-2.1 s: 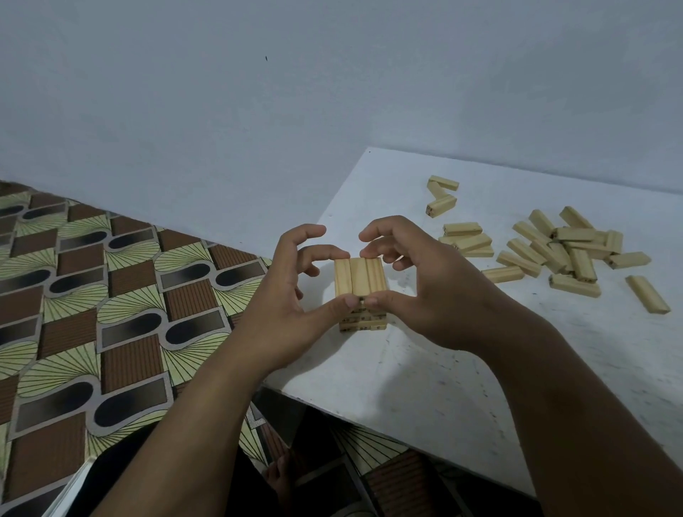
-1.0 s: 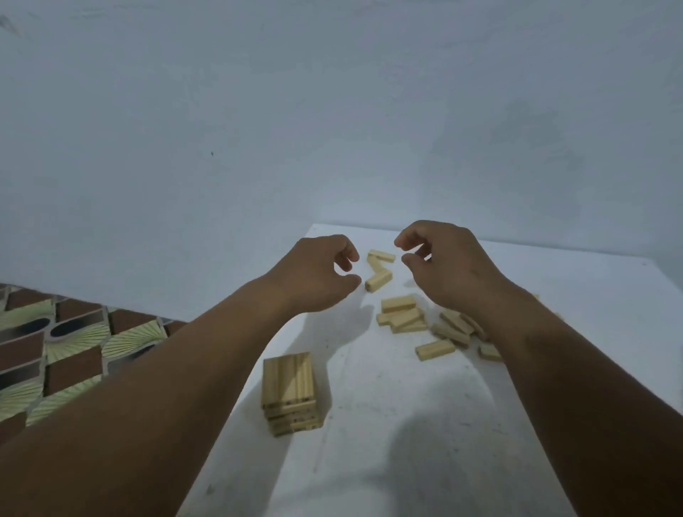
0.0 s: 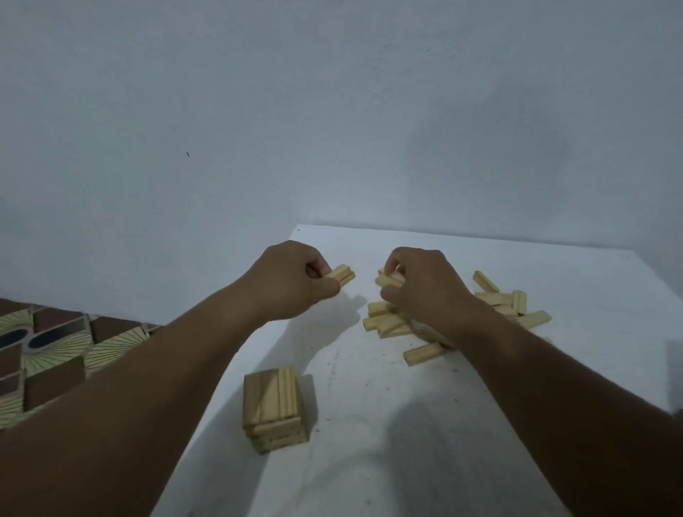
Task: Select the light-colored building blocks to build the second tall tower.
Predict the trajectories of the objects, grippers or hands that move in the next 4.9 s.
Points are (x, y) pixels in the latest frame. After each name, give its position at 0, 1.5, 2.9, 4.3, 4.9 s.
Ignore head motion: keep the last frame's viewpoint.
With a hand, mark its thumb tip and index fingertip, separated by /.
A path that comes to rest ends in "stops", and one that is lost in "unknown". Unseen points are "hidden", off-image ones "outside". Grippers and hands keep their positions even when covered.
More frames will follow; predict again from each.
row of light wooden blocks: (339, 276) (348, 491) (348, 487) (340, 507) (337, 503)
light wooden block: (388, 280) (432, 411) stops
left hand: (335, 285)/(332, 285) (347, 511)/(338, 496) outside outside outside/(321, 508)
right hand: (386, 290)/(387, 278) (361, 509)/(365, 480) outside/(354, 467) outside/(351, 510) outside/(365, 483)

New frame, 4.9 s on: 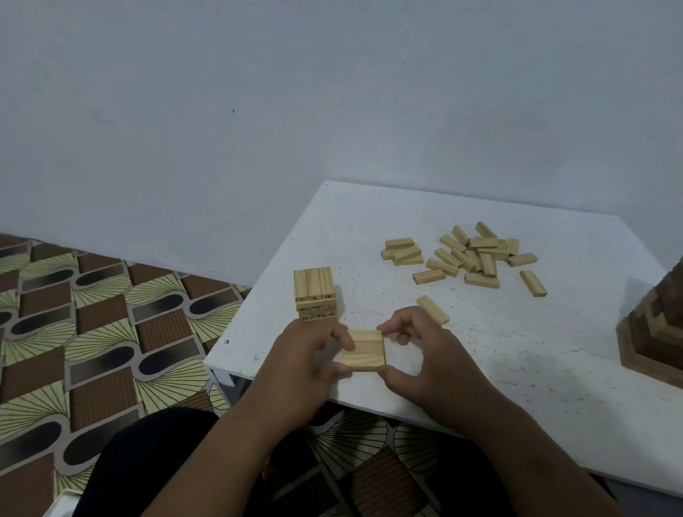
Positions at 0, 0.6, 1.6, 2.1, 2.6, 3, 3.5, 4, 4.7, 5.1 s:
row of light wooden blocks: (362, 350) (313, 271) (314, 278) stops
left hand: (349, 369)/(352, 347) (297, 295)/(263, 269) (299, 297)/(267, 255) (279, 288)/(266, 253) (295, 297)/(295, 267) unknown
right hand: (376, 372)/(383, 334) (330, 285)/(346, 253) (327, 293)/(344, 256) (333, 287)/(348, 258) (333, 304)/(337, 263) (335, 302)/(334, 268) (337, 301)/(334, 272) (333, 300)/(336, 264) (333, 290)/(333, 259) (336, 290)/(333, 260)

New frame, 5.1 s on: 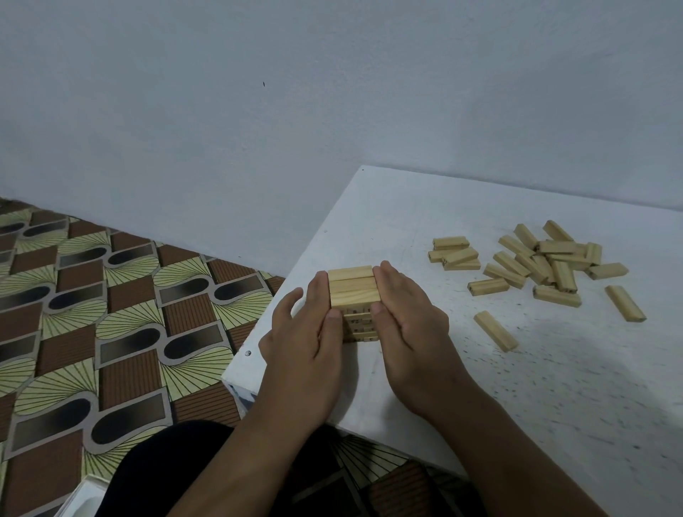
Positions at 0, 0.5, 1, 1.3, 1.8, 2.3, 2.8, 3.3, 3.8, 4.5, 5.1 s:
row of light wooden blocks: hidden hidden hidden hidden hidden hidden (473, 347) (405, 377) (406, 382) (406, 381) (398, 384)
light wooden block: (557, 295) (557, 295) (557, 295) (557, 295) (557, 295) (538, 302) (485, 343) (448, 362) (423, 382) (417, 386) (420, 363)
right hand: (380, 304)/(375, 264) (380, 303)/(375, 265) (379, 304)/(378, 263) (387, 304)/(386, 261) (488, 317)/(478, 289) (558, 320)/(553, 286) (507, 348)/(485, 329) (448, 377)/(444, 367) (417, 415)/(416, 380) (414, 403)/(400, 364) (423, 388)/(393, 363)

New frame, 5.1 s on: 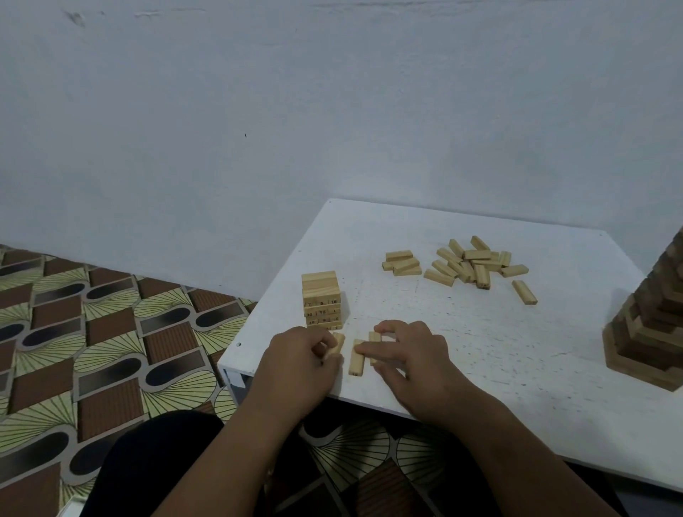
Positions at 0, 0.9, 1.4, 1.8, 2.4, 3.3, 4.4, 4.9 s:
row of light wooden blocks: (356, 355) (358, 359) (357, 358) (356, 354) (328, 288) (320, 280) stops
left hand: (339, 347)/(339, 341) (353, 380)/(353, 367) (353, 377)/(351, 368) (356, 371)/(350, 342) (326, 310)/(295, 261) (312, 297)/(287, 249) (318, 294)/(286, 244) (327, 267)/(332, 247)
right hand: (375, 357)/(352, 341) (359, 374)/(359, 339) (360, 380)/(356, 337) (362, 373)/(352, 321) (337, 305)/(349, 218) (323, 291)/(334, 214) (326, 292)/(332, 218) (367, 275)/(363, 250)

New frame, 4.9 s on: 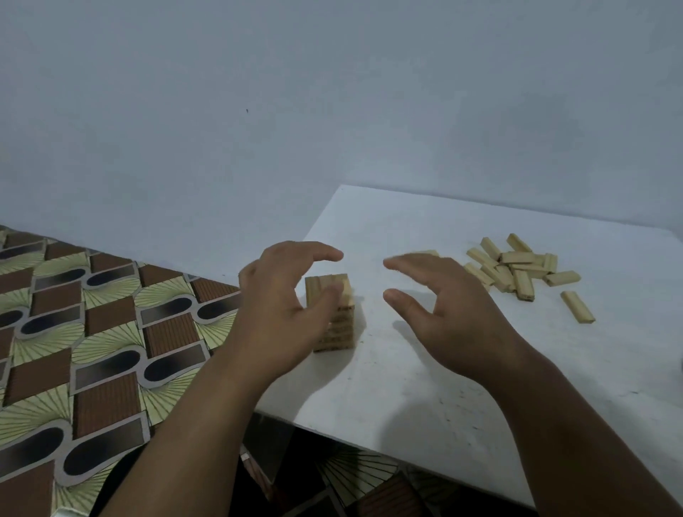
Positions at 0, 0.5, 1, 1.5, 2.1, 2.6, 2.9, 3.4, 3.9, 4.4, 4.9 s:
row of light wooden blocks: (438, 269) (449, 269) (442, 287) (433, 351) (379, 385) (382, 382) (382, 379) (382, 379) (379, 380) (380, 389) (375, 396)
light wooden block: (479, 275) (479, 275) (468, 283) (460, 336) (415, 355) (455, 351) stops
left hand: (337, 280)/(344, 253) (450, 292)/(444, 260) (431, 288)/(431, 284) (432, 365)/(430, 360) (393, 401)/(373, 379) (379, 401)/(378, 370) (374, 402)/(378, 380) (376, 402)/(375, 390) (376, 407)/(380, 382) (370, 408)/(375, 389) (360, 420)/(371, 415)
right hand: (388, 289)/(383, 255) (500, 292)/(491, 289) (470, 292)/(464, 280) (456, 339)/(444, 317) (426, 372)/(417, 336) (387, 390)/(391, 354) (393, 389)/(386, 357) (392, 391)/(385, 366) (390, 392)/(385, 371) (367, 421)/(376, 382) (379, 437)/(375, 404)

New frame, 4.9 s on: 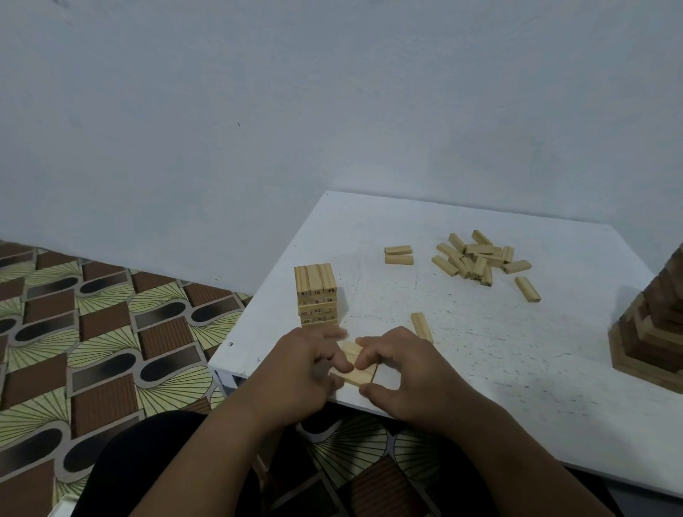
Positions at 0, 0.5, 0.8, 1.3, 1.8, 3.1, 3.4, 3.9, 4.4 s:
row of light wooden blocks: (355, 362) (357, 342) (326, 279) (315, 270) stops
row of light wooden blocks: (398, 255) (398, 255) (398, 255) (398, 255) (398, 255) hidden (416, 276) (408, 348) (358, 360)
left hand: (343, 383)/(352, 376) (351, 364)/(333, 325) (314, 307)/(278, 267) (300, 284)/(269, 252) (300, 286)/(268, 252) (409, 275)/(422, 261) (432, 326)/(436, 326) (387, 357)/(403, 349) (357, 389)/(352, 373)
right hand: (358, 393)/(355, 367) (371, 364)/(378, 328) (344, 297)/(356, 267) (329, 284)/(345, 254) (326, 286)/(344, 248) (401, 275)/(387, 263) (430, 282)/(426, 288) (406, 370)/(408, 352) (362, 379)/(355, 348)

